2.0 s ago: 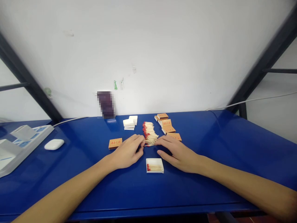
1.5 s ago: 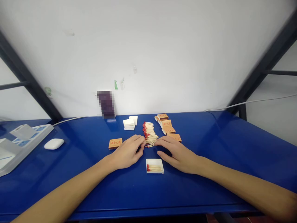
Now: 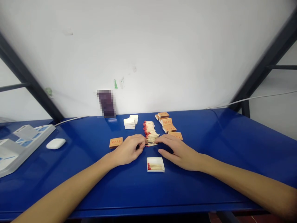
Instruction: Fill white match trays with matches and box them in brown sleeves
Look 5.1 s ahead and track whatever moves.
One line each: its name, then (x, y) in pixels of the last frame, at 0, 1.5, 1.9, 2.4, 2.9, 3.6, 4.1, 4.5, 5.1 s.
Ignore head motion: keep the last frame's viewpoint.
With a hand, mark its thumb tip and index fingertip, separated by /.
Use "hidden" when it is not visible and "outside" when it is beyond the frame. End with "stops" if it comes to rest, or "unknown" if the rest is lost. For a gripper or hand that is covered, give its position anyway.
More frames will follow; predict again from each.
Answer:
small bunch of red-tipped matches: hidden (152, 145) (152, 146) (151, 148) (151, 147) (150, 147) (150, 148) (150, 148) (153, 152)
left hand: (141, 146)/(139, 149) (141, 146)/(140, 149) (142, 147)/(140, 150) (140, 145)/(139, 149) (142, 145)/(139, 149) (141, 145)/(139, 148) (145, 144)/(139, 148) (143, 142)/(138, 146) (141, 142)/(144, 145)
right hand: (160, 150)/(154, 145) (159, 153)/(151, 144) (160, 154)/(152, 146) (160, 153)/(153, 150) (160, 154)/(151, 152) (159, 153)/(151, 153) (160, 154)/(151, 152) (160, 154)/(152, 153) (161, 155)/(154, 156)

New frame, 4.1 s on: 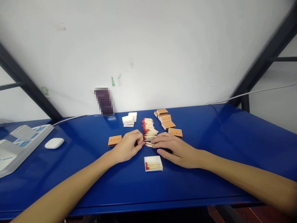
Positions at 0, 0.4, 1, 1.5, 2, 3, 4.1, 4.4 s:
left hand: (143, 141)/(138, 145) (142, 139)/(136, 143) (140, 140)/(142, 142) (141, 139)/(143, 139) stops

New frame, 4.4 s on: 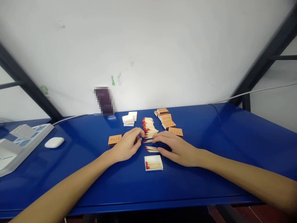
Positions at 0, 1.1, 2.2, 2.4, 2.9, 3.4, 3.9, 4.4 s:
left hand: (140, 139)/(144, 139) (141, 141)/(145, 141) (142, 143)/(144, 143) (141, 143)/(145, 143) (141, 143)/(145, 144) (145, 144)/(146, 145) (147, 143)/(148, 142) (151, 152)/(150, 144)

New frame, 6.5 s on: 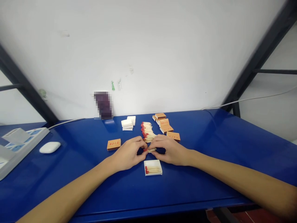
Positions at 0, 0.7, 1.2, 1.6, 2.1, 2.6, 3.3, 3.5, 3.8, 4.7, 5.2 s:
left hand: (147, 152)/(147, 152) (148, 152)/(147, 153) (148, 151)/(146, 153) (150, 152)/(150, 151) (148, 150)/(148, 152) (147, 151)/(146, 153) (147, 150)/(146, 152) (147, 150)/(146, 152) (147, 149)/(146, 151) (148, 165)/(147, 167) (145, 165)/(148, 166)
right hand: (153, 152)/(149, 154) (153, 151)/(150, 153) (153, 150)/(150, 153) (153, 150)/(150, 153) (152, 150)/(150, 152) (157, 149)/(156, 153) (152, 168)/(153, 171) (150, 167)/(152, 170) (152, 165)/(152, 169) (157, 151)/(165, 154) (159, 152)/(161, 157)

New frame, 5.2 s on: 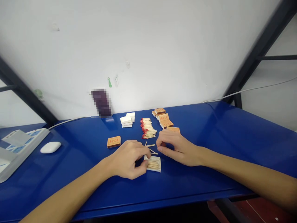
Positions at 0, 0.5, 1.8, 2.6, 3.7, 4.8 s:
left hand: (145, 161)/(148, 162) (146, 162)/(147, 158) (145, 149)/(149, 148) (142, 150)/(150, 147) (146, 151)/(152, 151) (148, 151)/(149, 146)
right hand: (158, 147)/(161, 152) (156, 149)/(156, 152) stops

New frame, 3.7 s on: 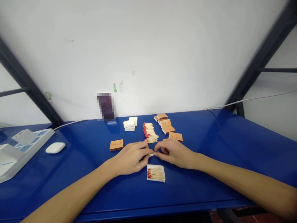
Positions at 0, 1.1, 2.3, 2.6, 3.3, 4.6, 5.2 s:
left hand: (149, 155)/(154, 156) (150, 155)/(151, 151) (147, 155)/(150, 152) (147, 155)/(150, 152) (150, 154)/(150, 155) stops

